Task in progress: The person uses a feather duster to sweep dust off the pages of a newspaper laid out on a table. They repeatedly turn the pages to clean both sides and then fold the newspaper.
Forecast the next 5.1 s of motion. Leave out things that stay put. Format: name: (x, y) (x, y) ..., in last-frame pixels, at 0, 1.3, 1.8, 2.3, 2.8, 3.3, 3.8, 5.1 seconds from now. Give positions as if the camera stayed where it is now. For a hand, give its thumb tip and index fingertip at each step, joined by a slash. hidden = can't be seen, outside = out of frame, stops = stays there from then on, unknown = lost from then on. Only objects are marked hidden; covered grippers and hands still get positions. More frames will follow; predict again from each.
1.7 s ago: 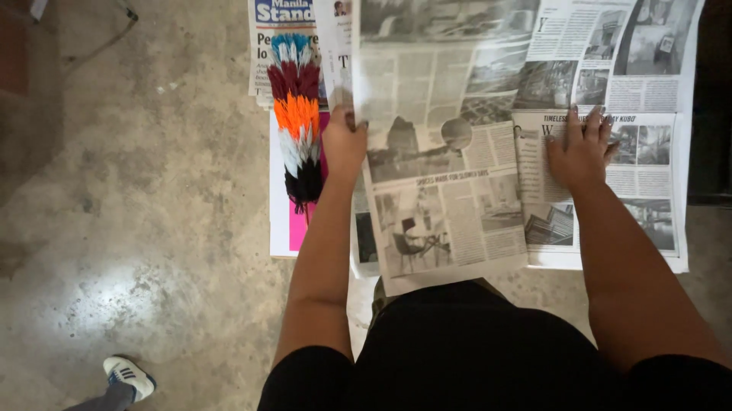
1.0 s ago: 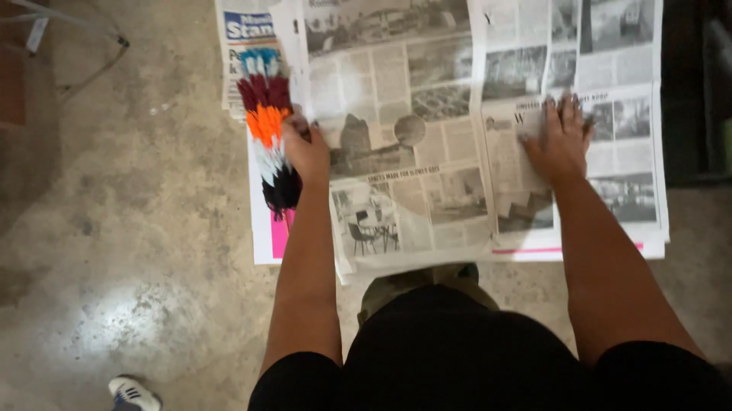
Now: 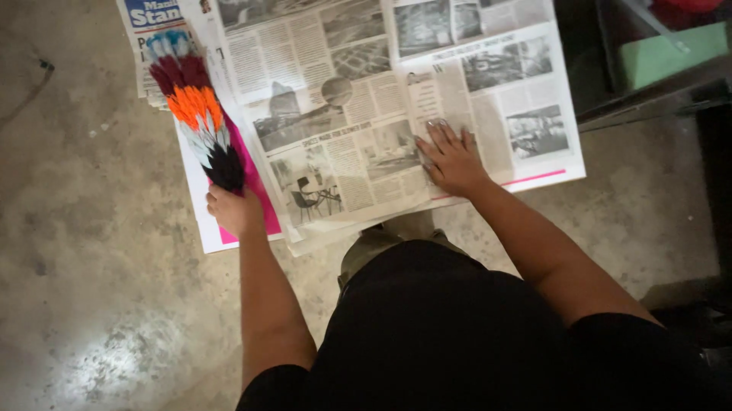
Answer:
multicolored feather duster: (201, 123) (456, 119) (540, 81) (580, 80) (456, 37) outside (519, 18) (360, 150)
left hand: (243, 188)/(216, 186) (443, 158)/(430, 107) (444, 142)/(434, 99) (452, 169)/(435, 109) (440, 114)/(425, 71) (436, 115)/(419, 73) (436, 117)/(419, 75) (365, 223)/(358, 227)
right hand: (427, 166)/(416, 140) (508, 206)/(503, 200) (557, 193)/(558, 192) (596, 182)/(603, 181) (492, 151)/(490, 141) (559, 100)/(563, 93) (557, 119)/(557, 107) (442, 210)/(430, 184)

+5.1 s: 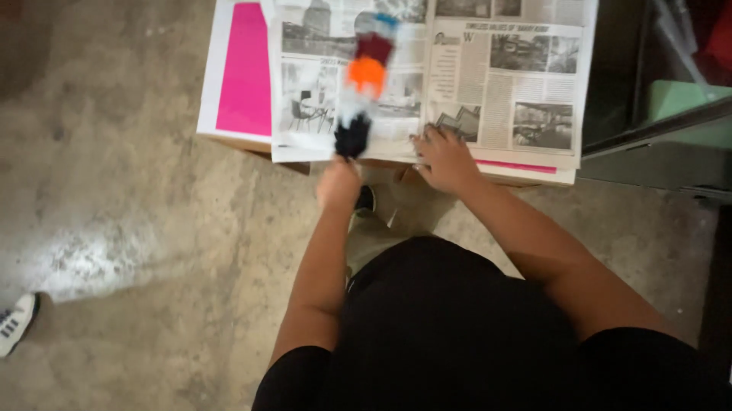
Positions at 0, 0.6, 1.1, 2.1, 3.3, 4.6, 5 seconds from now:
multicolored feather duster: (363, 90) (316, 104) (363, 7) outside outside stops
Daily Tribune newspaper: (429, 51) (429, 51) (429, 51) (429, 51) (367, 20) (425, 29) (463, 24)
left hand: (347, 167)/(341, 172) (314, 181)/(307, 185) (347, 121)/(340, 102) (265, 90)/(258, 85) (293, 62)/(276, 66) (368, 57)/(370, 37) (415, 85)/(421, 51)
right hand: (418, 168)/(414, 142) (420, 166)/(417, 143) (431, 140)/(431, 110) (425, 147)/(423, 121) (405, 80)/(410, 33) (502, 51)/(514, 37) (459, 78)/(479, 49)

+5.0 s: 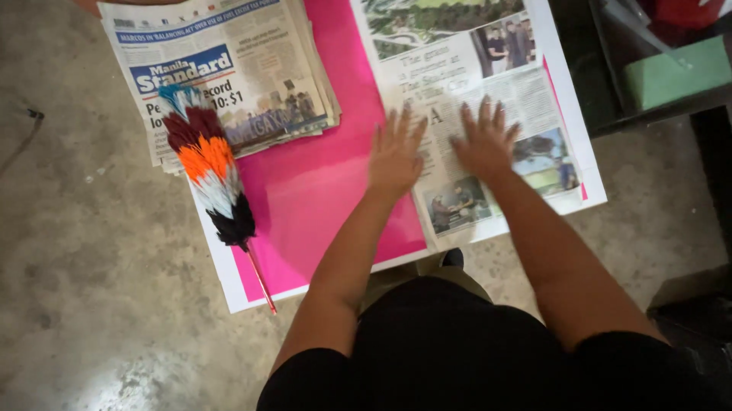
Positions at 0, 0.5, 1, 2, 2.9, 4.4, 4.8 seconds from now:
multicolored feather duster: (212, 175) (212, 175) (225, 197) (582, 132) (508, 170) (434, 14) (414, 53)
left hand: (415, 153)/(411, 119) (346, 171)/(303, 160) (263, 264)/(254, 264) (476, 210)/(487, 189) (401, 214)/(382, 186) (408, 107)/(391, 75) (404, 112)/(391, 80)
right hand: (460, 135)/(471, 99) (514, 177)/(541, 144) (507, 203)/(530, 173) (490, 205)/(472, 201) (529, 237)/(522, 234) (460, 130)/(462, 115) (449, 159)/(444, 151)

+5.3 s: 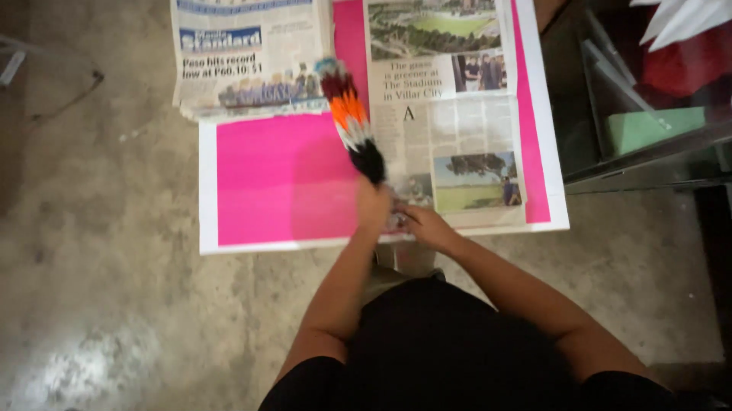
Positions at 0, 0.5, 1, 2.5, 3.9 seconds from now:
multicolored feather duster: (353, 124) (286, 144) (271, 139) stops
Daily Tribune newspaper: (444, 103) (428, 76) (419, 57) (415, 44) (446, 50)
left hand: (382, 188)/(365, 176) (241, 186)/(244, 180) (330, 136)/(327, 118) (403, 108)/(402, 77) (397, 91)/(393, 89)
right hand: (411, 220)/(398, 206) (502, 180)/(516, 176) (485, 135)/(501, 139) (460, 72)/(468, 76) (455, 90)/(456, 68)

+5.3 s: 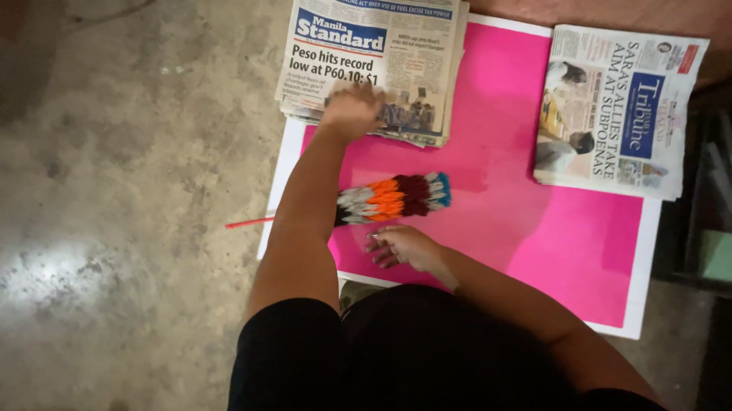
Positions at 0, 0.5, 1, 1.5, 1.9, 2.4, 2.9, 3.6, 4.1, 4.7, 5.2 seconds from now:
multicolored feather duster: (373, 202) (373, 202) (450, 194) (618, 206) (645, 211) (713, 211) (544, 204) (470, 209) (548, 194) (486, 221) (683, 209)
Manila Standard newspaper with peso headline: (372, 59) (402, 73) (378, 99) (515, 187) (527, 229) (555, 227) (558, 215) stops
left hand: (375, 110)/(378, 92) (368, 116)/(382, 95) (349, 151)/(355, 152) (526, 216)/(530, 200) (516, 268)/(524, 258) (515, 264)/(529, 253) (449, 230)/(447, 201) (445, 223)/(440, 199) (448, 221)/(447, 192) (448, 218)/(451, 191) (451, 240)/(464, 202)
right hand: (372, 236)/(373, 241) (350, 212)/(351, 228) (429, 209)/(429, 209) (586, 243)/(606, 231) (596, 264)/(617, 260) (654, 281)/(649, 272) (544, 294)/(535, 280) (517, 297)/(518, 281) (546, 294)/(540, 280) (519, 310)/(519, 285) (633, 294)/(640, 281)

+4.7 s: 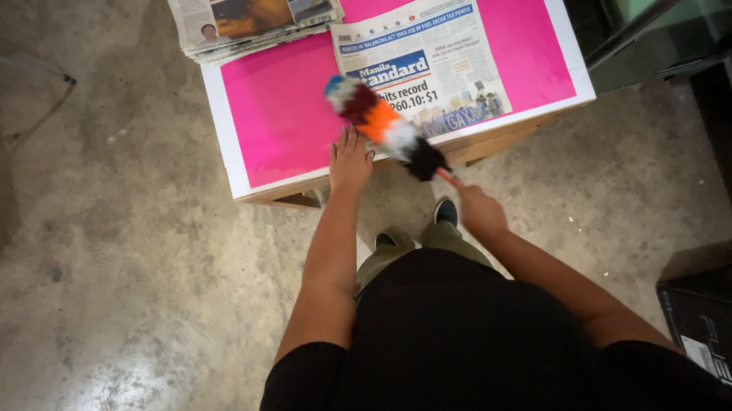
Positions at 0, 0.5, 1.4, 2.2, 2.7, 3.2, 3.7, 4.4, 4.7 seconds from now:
multicolored feather duster: (390, 132) (542, 30) (536, 110) (529, 5) (409, 113) (391, 124) (443, 81) (399, 114) (386, 135)
Manila Standard newspaper with peso headline: (421, 78) (421, 78) (424, 60) (420, 72) stops
left hand: (372, 154)/(360, 130) (383, 171)/(372, 131) (310, 37)/(304, 7) (388, 151)/(371, 122) (387, 153)/(361, 127) (384, 155)/(362, 129) (375, 157)/(362, 134) (335, 164)/(332, 148) (315, 131)/(308, 117)
right hand: (467, 196)/(458, 177) (555, 128)/(557, 115) (514, 52)/(514, 40) (530, 110)/(534, 106) (473, 175)/(473, 176) (460, 179)/(458, 183) (484, 164)/(487, 169) (467, 172)/(472, 178) (464, 170)/(466, 173)

